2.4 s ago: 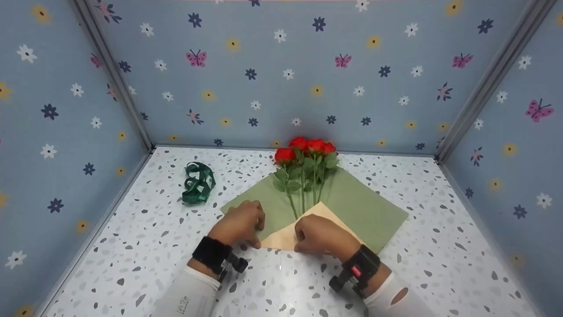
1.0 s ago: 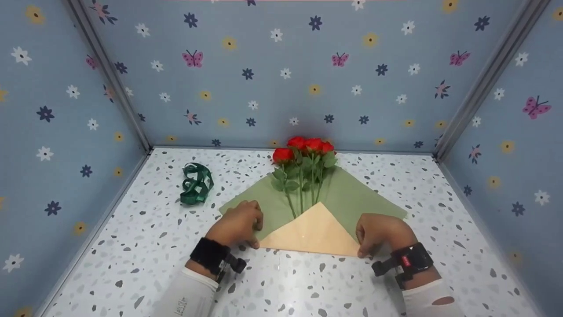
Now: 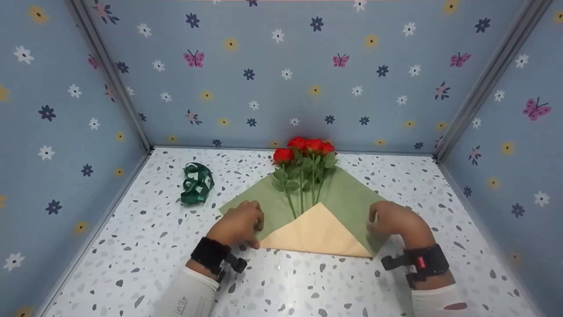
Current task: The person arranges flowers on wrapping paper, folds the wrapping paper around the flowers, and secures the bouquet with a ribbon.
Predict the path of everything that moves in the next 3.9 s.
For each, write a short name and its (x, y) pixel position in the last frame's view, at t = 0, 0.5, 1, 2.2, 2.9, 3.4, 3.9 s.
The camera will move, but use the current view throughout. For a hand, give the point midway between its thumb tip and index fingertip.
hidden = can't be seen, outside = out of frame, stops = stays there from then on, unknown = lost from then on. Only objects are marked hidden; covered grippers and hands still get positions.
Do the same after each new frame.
left hand: (253, 236) (254, 236) (240, 203) (252, 182) (289, 216) (297, 230) (297, 232)
right hand: (363, 225) (312, 225) (301, 227) (303, 227) (306, 225) (323, 222) (308, 225)

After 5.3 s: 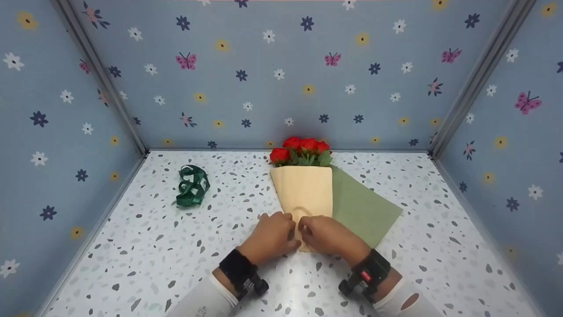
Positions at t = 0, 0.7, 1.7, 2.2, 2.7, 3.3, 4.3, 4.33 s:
left hand: (288, 236) (284, 222) (270, 181) (270, 177) (280, 207) (286, 224) (298, 224) (298, 224)
right hand: (297, 228) (295, 222) (294, 224) (295, 224) (295, 223) (319, 202) (387, 204) (386, 206)

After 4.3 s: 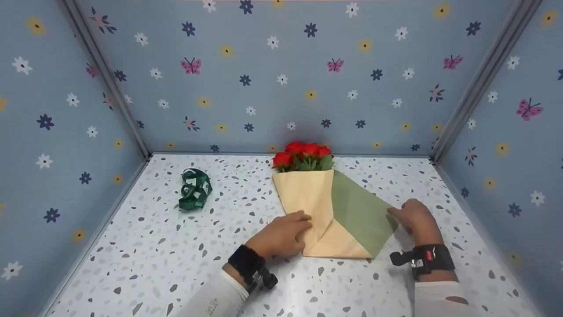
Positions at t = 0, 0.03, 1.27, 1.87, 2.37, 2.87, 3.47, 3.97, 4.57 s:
tan and green wrapping paper: (322, 210) (322, 209) (325, 210) (321, 206) (320, 205) (309, 203) (303, 199) (297, 200) (298, 201)
left hand: (300, 228) (300, 229) (304, 230) (305, 230) (309, 221) (309, 223) (293, 218) (256, 192) (293, 222)
right hand: (389, 209) (389, 211) (367, 226) (352, 203) (329, 213) (318, 205) (305, 214) stops

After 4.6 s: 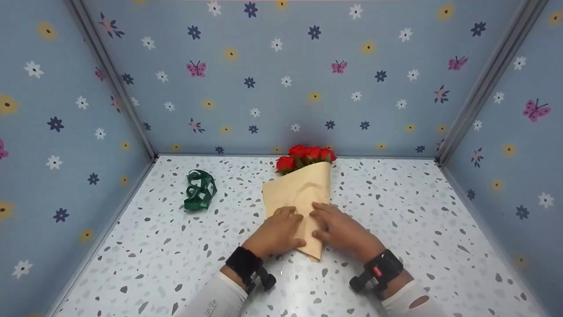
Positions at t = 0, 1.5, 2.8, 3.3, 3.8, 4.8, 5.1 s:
left hand: (297, 224) (302, 231) (305, 231) stops
right hand: (305, 217) (322, 176) (318, 187) (317, 203) (319, 188) (321, 198) (317, 214)

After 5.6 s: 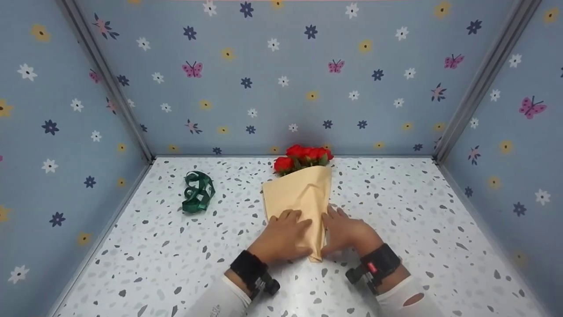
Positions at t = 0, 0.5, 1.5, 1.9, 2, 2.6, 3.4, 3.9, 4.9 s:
tan and green wrapping paper: (300, 203) (299, 204) (299, 203) (309, 203) (320, 202) (380, 194) (412, 194) (417, 191) (420, 196)
bunch of red roses: (303, 158) (303, 158) (303, 158) (311, 158) (322, 157) (372, 154) (408, 154) stops
left hand: (306, 229) (305, 229) (280, 222) (272, 215) (270, 213) (271, 217) (237, 196) (203, 200) (241, 187)
right hand: (316, 229) (315, 233) (291, 226) (304, 226) (315, 224) (375, 211) (403, 205) (402, 189) (355, 183)

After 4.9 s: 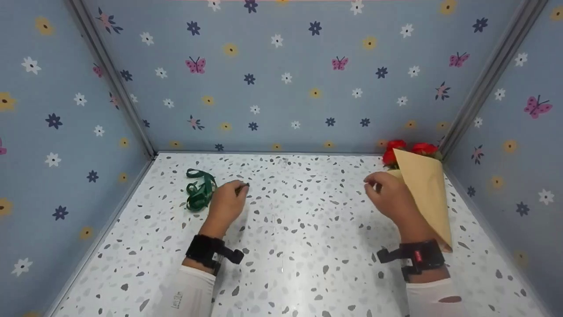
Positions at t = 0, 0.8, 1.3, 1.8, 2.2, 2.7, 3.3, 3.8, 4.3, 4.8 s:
dark green ribbon: (201, 190) (220, 197) (223, 201) (230, 205) (289, 213) (288, 215) (296, 212) (285, 198) (275, 207) (279, 217)
left hand: (243, 184) (292, 215) (268, 217) (292, 216) (283, 211) (260, 201) (279, 208) (218, 193) (186, 202) (211, 209)
right hand: (357, 181) (313, 207) (297, 218) (293, 210) (319, 202) (352, 206) (302, 210) (342, 196) (348, 203) (348, 199)

